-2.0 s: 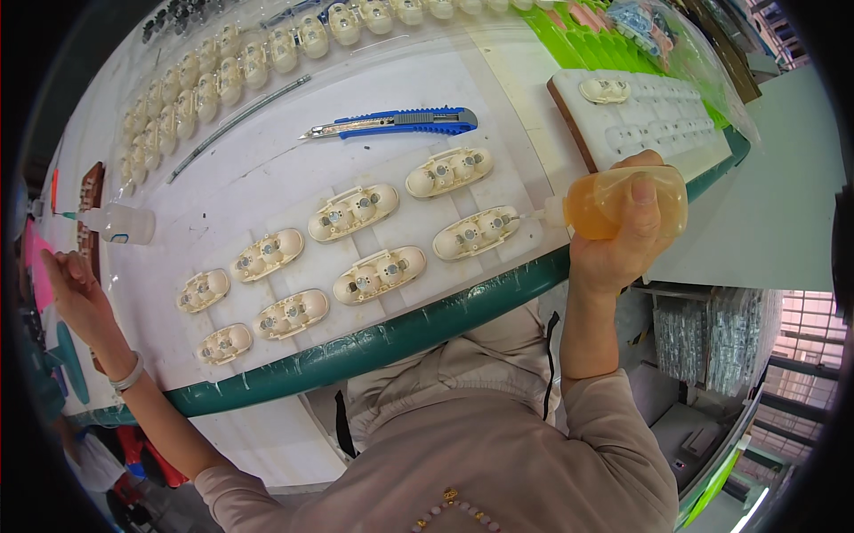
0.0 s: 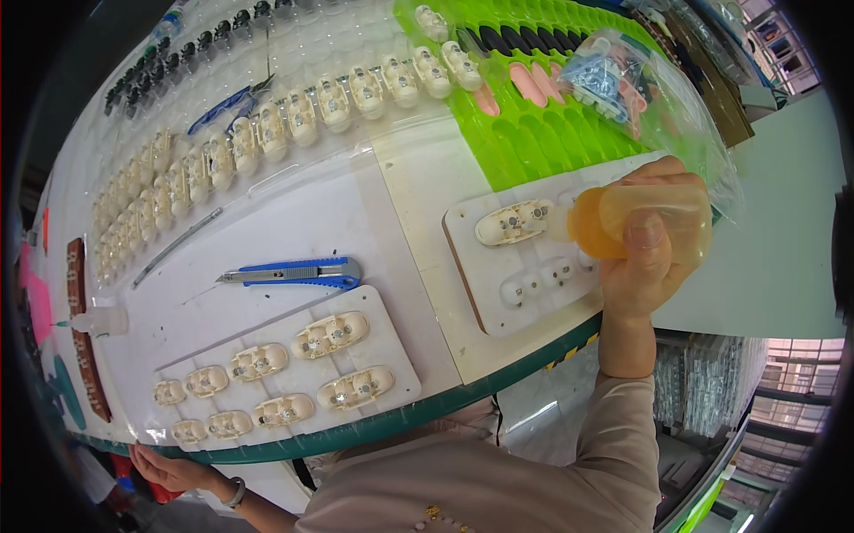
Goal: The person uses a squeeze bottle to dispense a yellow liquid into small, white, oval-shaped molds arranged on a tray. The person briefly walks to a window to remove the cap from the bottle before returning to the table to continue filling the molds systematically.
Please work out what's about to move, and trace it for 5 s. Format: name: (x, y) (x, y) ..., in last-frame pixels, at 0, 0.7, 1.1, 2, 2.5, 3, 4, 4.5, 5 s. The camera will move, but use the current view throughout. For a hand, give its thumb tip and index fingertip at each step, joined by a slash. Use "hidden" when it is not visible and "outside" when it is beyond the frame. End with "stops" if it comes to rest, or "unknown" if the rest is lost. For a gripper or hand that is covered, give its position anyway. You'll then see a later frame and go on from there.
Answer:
squeeze bottle of yellow liquid: (632, 221) (619, 216) (618, 216) (611, 200) (637, 202) (624, 200) (647, 193) (643, 191) (657, 184)
right hand: (616, 219)/(637, 183) (592, 212)/(622, 177) (592, 214)/(623, 179) (596, 199)/(609, 167) (637, 193)/(635, 170) (607, 190)/(627, 170) (647, 175)/(643, 165) (639, 171)/(641, 160) (657, 161)/(652, 156)

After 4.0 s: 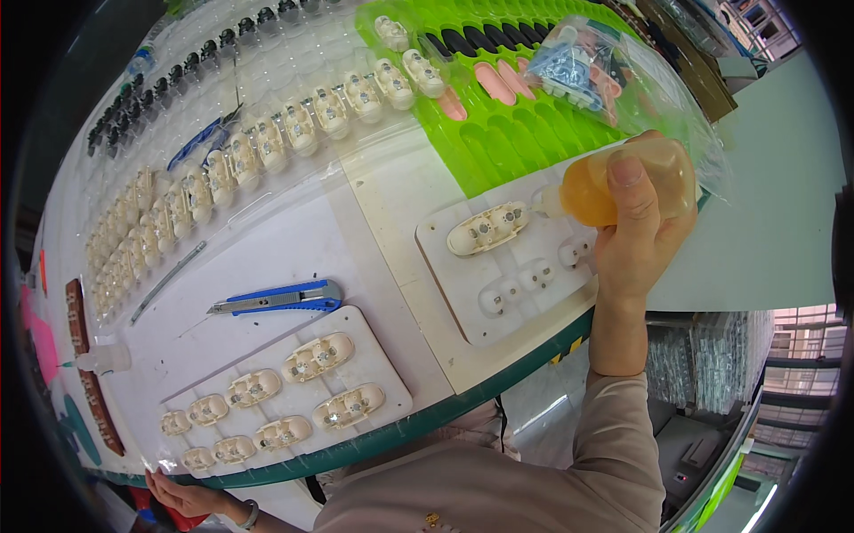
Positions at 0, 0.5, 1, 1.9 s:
right hand: (618, 165)/(616, 155) (610, 163)/(613, 150) (628, 149)/(624, 144) (598, 150)/(613, 133)

